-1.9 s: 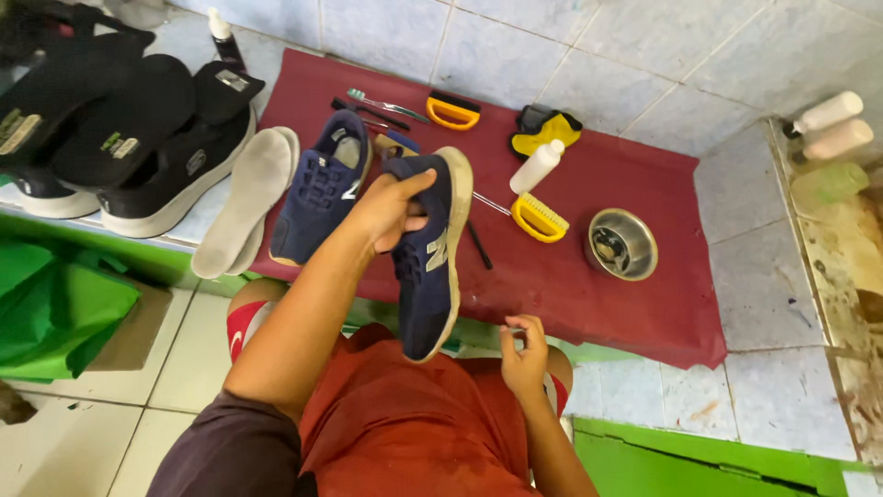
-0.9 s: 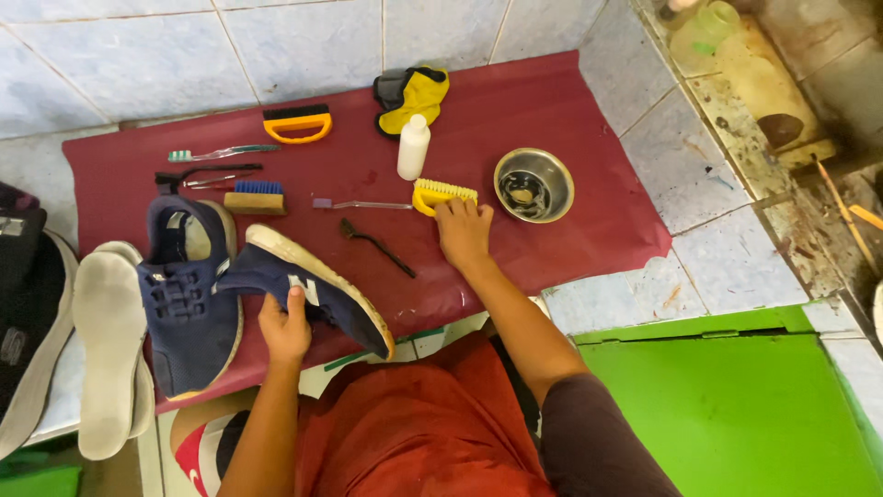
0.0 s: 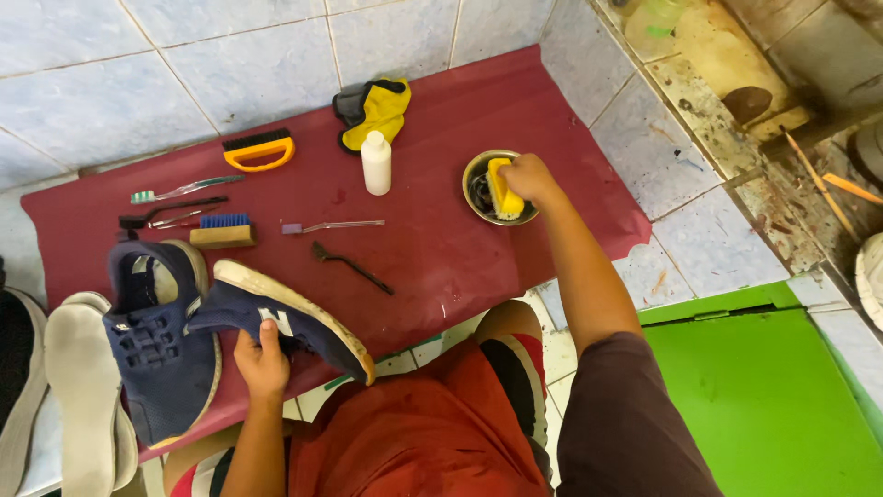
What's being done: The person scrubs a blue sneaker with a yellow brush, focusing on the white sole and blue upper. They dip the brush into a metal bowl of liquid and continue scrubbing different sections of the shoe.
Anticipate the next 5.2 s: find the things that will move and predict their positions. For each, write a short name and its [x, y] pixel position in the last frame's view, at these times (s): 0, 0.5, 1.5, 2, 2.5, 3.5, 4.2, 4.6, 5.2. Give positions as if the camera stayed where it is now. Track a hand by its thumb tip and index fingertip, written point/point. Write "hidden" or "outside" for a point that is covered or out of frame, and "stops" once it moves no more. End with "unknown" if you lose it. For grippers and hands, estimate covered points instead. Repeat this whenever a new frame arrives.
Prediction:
navy blue sneaker with white sole: [286, 318] [284, 321] [279, 331] [281, 334] [280, 339] [257, 324] [279, 334] [264, 335] [258, 327]
yellow scrub brush with pale bristles: [504, 188] [517, 172] [525, 177] [557, 147] [588, 150] [346, 275] [355, 265] [353, 261] [364, 265]
left hand: [265, 316]/[274, 326] [269, 318]/[277, 335] [236, 309]/[257, 305] [259, 309]/[257, 294] [225, 310]/[238, 286] [282, 329]/[285, 302] [307, 332]/[300, 308] [307, 343]/[298, 319] [304, 339]/[294, 307]
right hand: [493, 177]/[503, 182] [515, 172]/[520, 194] [515, 182]/[520, 196] [558, 143]/[552, 158] [584, 161]/[580, 167] [329, 312]/[356, 313] [334, 312]/[353, 298] [333, 317]/[354, 303] [341, 321]/[358, 304]

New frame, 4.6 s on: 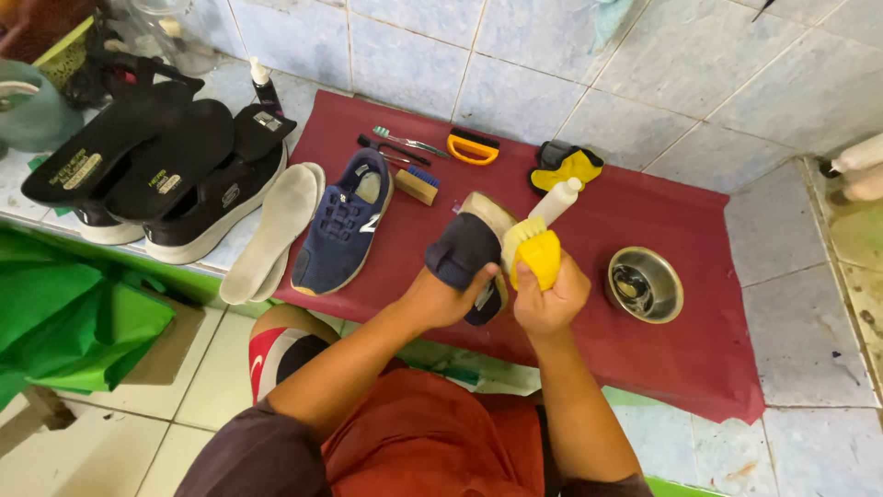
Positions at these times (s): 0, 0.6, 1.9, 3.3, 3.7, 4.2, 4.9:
navy blue sneaker with white sole: [472, 253] [476, 244] [475, 247] [481, 249] [478, 277] [494, 246] [455, 226]
yellow scrub brush with pale bristles: [533, 253] [536, 262] [528, 268] [541, 272] [543, 290] [543, 291] [532, 285]
left hand: [501, 275]/[495, 259] [503, 270]/[503, 248] [501, 270]/[501, 249] [496, 267]/[498, 252] [456, 236]/[489, 233] [493, 269]/[503, 247] [480, 326]/[479, 311]
right hand: [523, 272]/[535, 274] [525, 279]/[534, 279] [524, 279]/[531, 285] [542, 287]/[548, 308] [547, 302]/[550, 320] [544, 303]/[547, 314] [524, 294]/[541, 315]

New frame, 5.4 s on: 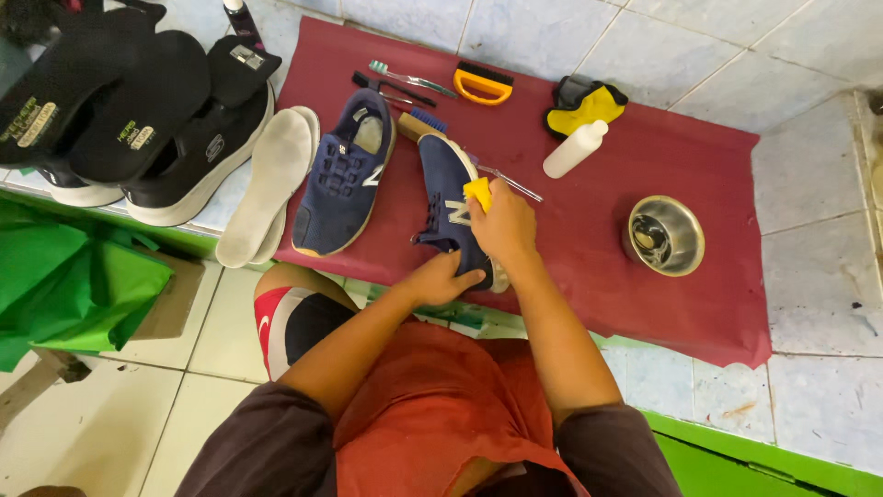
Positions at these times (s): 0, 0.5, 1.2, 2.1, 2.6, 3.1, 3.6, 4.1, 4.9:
yellow scrub brush with pale bristles: [477, 192] [486, 191] [490, 247] [489, 216] [435, 125] [430, 118] [469, 168] [486, 218] [482, 177]
right hand: [474, 213]/[490, 210] [481, 209]/[500, 214] [485, 256]/[504, 262] [484, 228]/[502, 235] [427, 131]/[446, 128] [416, 117]/[436, 112] [463, 183]/[481, 181] [479, 237]/[499, 241] [473, 194]/[490, 197]

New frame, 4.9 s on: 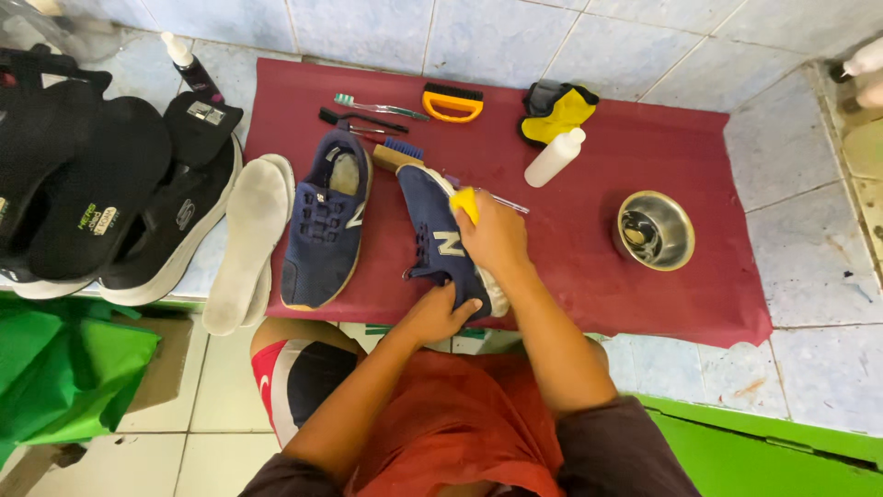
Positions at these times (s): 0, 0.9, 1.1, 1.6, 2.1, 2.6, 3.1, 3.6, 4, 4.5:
navy blue sneaker with white sole: [441, 237] [444, 245] [440, 245] [452, 247] [445, 211] [436, 186] [453, 191] [454, 224] [442, 231] [424, 247]
yellow scrub brush with pale bristles: [465, 204] [521, 308] [501, 270] [531, 319] [561, 297] [563, 294] [562, 279] [559, 296] [556, 271] [611, 142]
left hand: [477, 309]/[468, 306] [479, 319]/[472, 318] [480, 316]/[475, 315] [495, 327]/[493, 319] [522, 310]/[490, 324] [511, 286]/[481, 301] [523, 288]/[499, 300] [456, 247]/[469, 241] [404, 255]/[437, 212] [378, 227]/[407, 202]
right hand: [459, 223]/[477, 221] [513, 325]/[531, 334] [497, 290]/[515, 301] [528, 335]/[541, 351] [549, 313]/[566, 324] [560, 309]/[570, 327] [552, 297]/[569, 318] [562, 307]/[570, 325] [572, 276]/[575, 293] [660, 167]/[649, 168]

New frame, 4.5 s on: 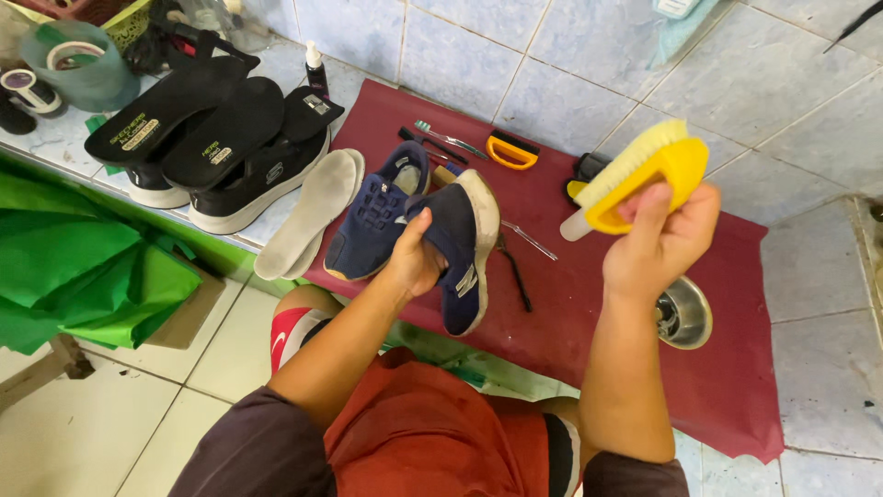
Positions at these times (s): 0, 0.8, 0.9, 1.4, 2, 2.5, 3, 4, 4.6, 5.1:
navy blue sneaker with white sole: [462, 248] [467, 261] [468, 274] [490, 281] [513, 250] [510, 259] [508, 252] [488, 262] [502, 239] [506, 278]
yellow scrub brush with pale bristles: [642, 175] [578, 84] [543, 149] [545, 261] [563, 278] [612, 252] [573, 262] [569, 272] [586, 265] [597, 259]
left hand: [431, 217]/[459, 209] [427, 210]/[466, 215] [430, 216]/[469, 223] [519, 273]/[519, 260] [535, 277]/[547, 264] [520, 259]/[529, 253] [535, 268]/[542, 263] [477, 210]/[477, 203] [434, 183]/[463, 171] [485, 330]/[512, 321]
right hand: [677, 199]/[669, 206] [596, 91]/[596, 109] [554, 145]/[561, 160] [547, 264]/[558, 280] [576, 288]/[578, 308] [617, 268]/[616, 282] [588, 270]/[587, 290] [584, 275]/[579, 292] [590, 359]/[572, 281] [641, 334]/[585, 274]

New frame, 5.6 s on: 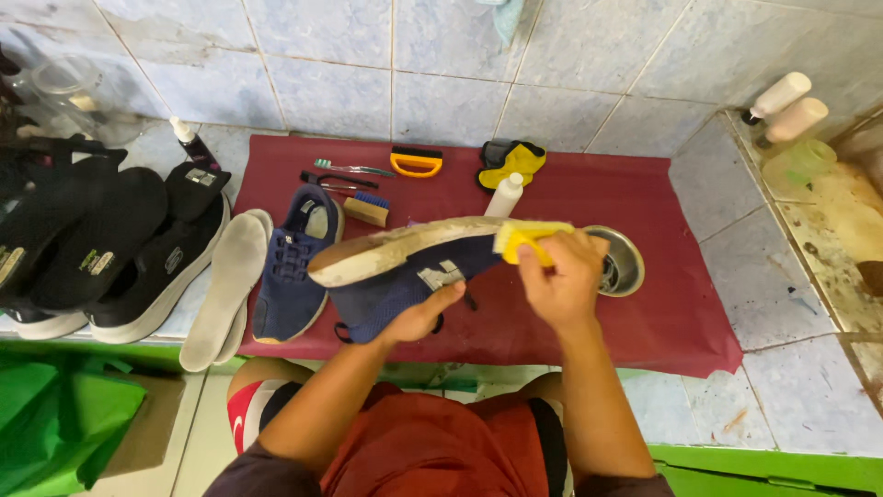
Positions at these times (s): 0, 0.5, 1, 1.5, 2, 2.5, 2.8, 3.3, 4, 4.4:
navy blue sneaker with white sole: [414, 273] [402, 287] [408, 288] [393, 291] [390, 285] [393, 264] [408, 263] [418, 282] [429, 290] [426, 285]
yellow scrub brush with pale bristles: [530, 240] [491, 245] [518, 243] [520, 242] [478, 257] [542, 322] [547, 327] [613, 262] [629, 248] [644, 242]
left hand: [457, 302]/[466, 298] [446, 308]/[454, 305] [444, 308]/[452, 304] [426, 316]/[433, 312] [439, 304]/[444, 304] [320, 265]/[388, 249] [327, 260]/[407, 243] [354, 277]/[413, 271] [363, 281]/[421, 278] [359, 277]/[415, 274]
right hand: [525, 256]/[536, 270] [477, 263]/[494, 276] [495, 258]/[507, 272] [512, 254]/[521, 269] [478, 273]/[487, 289] [576, 318]/[563, 329] [565, 336]/[569, 339] [604, 245]/[615, 263] [629, 239]/[630, 251] [658, 240]/[663, 243]

